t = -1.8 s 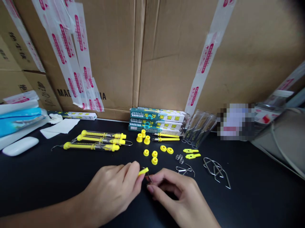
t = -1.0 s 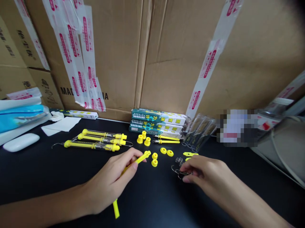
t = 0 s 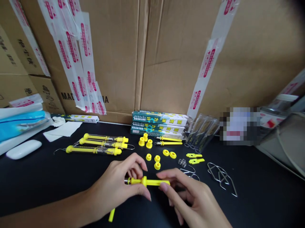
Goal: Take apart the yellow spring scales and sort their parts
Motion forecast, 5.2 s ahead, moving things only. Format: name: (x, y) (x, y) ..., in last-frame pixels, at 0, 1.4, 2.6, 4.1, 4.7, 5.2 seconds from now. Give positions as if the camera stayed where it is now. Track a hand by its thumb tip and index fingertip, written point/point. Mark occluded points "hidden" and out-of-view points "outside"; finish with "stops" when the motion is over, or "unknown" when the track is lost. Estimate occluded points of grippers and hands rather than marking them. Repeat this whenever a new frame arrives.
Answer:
yellow scale rod with spring: (149, 182) (146, 166) (157, 178) (172, 195) (164, 209) (164, 216)
yellow ring end cap: (145, 182) (164, 161) (162, 166) stops
flat yellow spring connector: (112, 215) (114, 205) (131, 174) (154, 168) (156, 185) (163, 186)
left hand: (152, 195)/(144, 172) (143, 164)/(147, 157) (150, 180)/(147, 175) (159, 203)/(159, 189) (160, 189)/(155, 194) (161, 200)/(157, 197)
right hand: (160, 186)/(154, 180) (167, 163)/(160, 152) (164, 186)/(156, 170) (162, 196)/(159, 173) (159, 195)/(154, 164) (163, 192)/(156, 189)

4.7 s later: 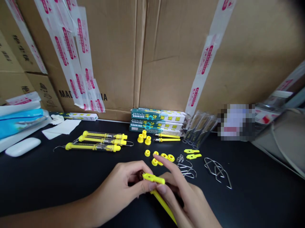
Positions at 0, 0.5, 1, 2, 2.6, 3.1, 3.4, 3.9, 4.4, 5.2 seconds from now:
yellow scale rod with spring: (161, 201) (161, 207) (140, 200) (140, 183) (140, 186) hidden hidden hidden (131, 177) (157, 163)
flat yellow spring connector: (154, 179) (160, 180) (155, 172) (157, 180) (160, 181) (156, 183) (161, 186) (161, 187) (165, 173) (187, 150)
left hand: (158, 182)/(153, 187) (158, 192)/(155, 190) (154, 179)/(156, 179) (151, 180)/(144, 198) (152, 182)/(141, 200) (150, 177)/(142, 201) (153, 178)/(139, 203) (146, 180)/(139, 202) (142, 157)/(137, 178) (145, 155)/(141, 162)
right hand: (157, 188)/(152, 159) (161, 185)/(154, 182) (156, 182)/(162, 181) (156, 178)/(154, 185) (160, 181)/(156, 182) (152, 187)/(153, 196) (154, 185)/(158, 199) (154, 184)/(154, 197) (172, 172)/(164, 171) (175, 164)/(171, 161)

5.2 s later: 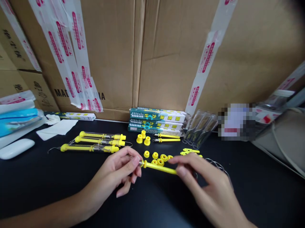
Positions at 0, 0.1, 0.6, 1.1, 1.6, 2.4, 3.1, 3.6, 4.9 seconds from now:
yellow scale rod with spring: (157, 167) (162, 181) (169, 148) (165, 144) (169, 143) stops
yellow spring scale: (90, 148) (90, 148) (90, 148) (90, 148) (89, 148) (115, 176) (138, 179) (154, 170) (143, 172)
yellow spring scale: (100, 141) (100, 141) (100, 141) (100, 141) (100, 141) (100, 141) (103, 153) (112, 142) (112, 142)
yellow adjusting nut: (117, 149) (117, 149) (117, 149) (117, 149) (116, 149) (148, 184) (175, 176) (190, 168) (177, 167)
left hand: (144, 157)/(140, 164) (144, 158)/(140, 166) (145, 162)/(142, 161) (135, 178)/(144, 181) (105, 153)/(110, 141) (131, 182)/(144, 179) (135, 179)/(134, 167) (117, 171)/(124, 164) (96, 180)/(114, 168)
right hand: (176, 166)/(171, 163) (166, 183)/(162, 171) (178, 150)/(172, 147) (176, 149)/(170, 146) (174, 148)/(166, 145) (148, 200)/(145, 178) (173, 166)/(179, 189) (189, 158)/(194, 183) (176, 162)/(179, 181)

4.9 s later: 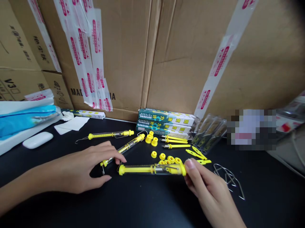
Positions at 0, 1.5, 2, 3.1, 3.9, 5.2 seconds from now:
yellow spring scale: (152, 170) (143, 176) (143, 173) (150, 175) (150, 183) (148, 175)
yellow adjusting nut: (186, 169) (178, 186) (178, 182) (184, 182) (184, 187) (181, 180)
left hand: (108, 174)/(124, 164) (136, 160)/(124, 179) (133, 157)/(121, 180) (145, 171)/(140, 169) (129, 175)/(160, 169) (148, 184)/(147, 168)
right hand: (185, 164)/(187, 183) (175, 186)/(179, 187) (174, 182)/(178, 183) (179, 183)/(188, 192) (186, 190)/(192, 209) (176, 182)/(176, 178)

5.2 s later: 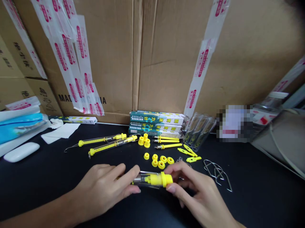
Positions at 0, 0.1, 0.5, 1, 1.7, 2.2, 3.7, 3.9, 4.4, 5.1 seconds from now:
left hand: (137, 187)/(137, 171) (139, 190)/(138, 173) (138, 187)/(135, 179) (137, 189)/(135, 178) (139, 187)/(134, 177) (140, 188)/(135, 176) (137, 184)/(134, 179) stops
right hand: (165, 182)/(166, 179) (166, 183)/(168, 191) (168, 186)/(171, 189) (166, 183)/(168, 192) (166, 183)/(165, 176) (166, 185)/(167, 186) (168, 185)/(171, 188) (164, 185)/(167, 184) (167, 181)/(167, 175) (168, 179)/(167, 186)

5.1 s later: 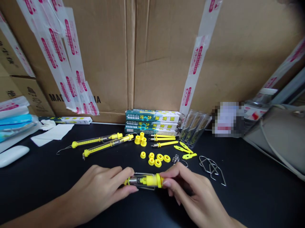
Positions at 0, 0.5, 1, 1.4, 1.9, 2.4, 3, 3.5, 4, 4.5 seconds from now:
yellow spring scale: (129, 181) (130, 179) (129, 179) (130, 180) (129, 180) (129, 181) (129, 179) (129, 178) (129, 178) (130, 191)
yellow adjusting nut: (163, 181) (165, 178) (164, 179) (165, 181) (165, 181) (166, 180) (165, 178) (164, 176) (165, 177) (157, 179)
left hand: (136, 186)/(130, 180) (135, 185)/(129, 178) (134, 184)/(129, 179) (135, 186)/(130, 181) (134, 185)/(130, 180) (133, 185)/(131, 179) (134, 183)/(130, 180) (134, 182)/(130, 181) (133, 182)/(129, 182) (133, 196)/(133, 188)
right hand: (164, 178)/(163, 185) (161, 186)/(159, 174) (165, 183)/(166, 187) (164, 181)/(161, 178) (162, 189)/(161, 183) (162, 183)/(155, 173) (165, 181)/(162, 186) (161, 181)/(157, 174) (166, 178)/(163, 181) (161, 180)/(154, 182)

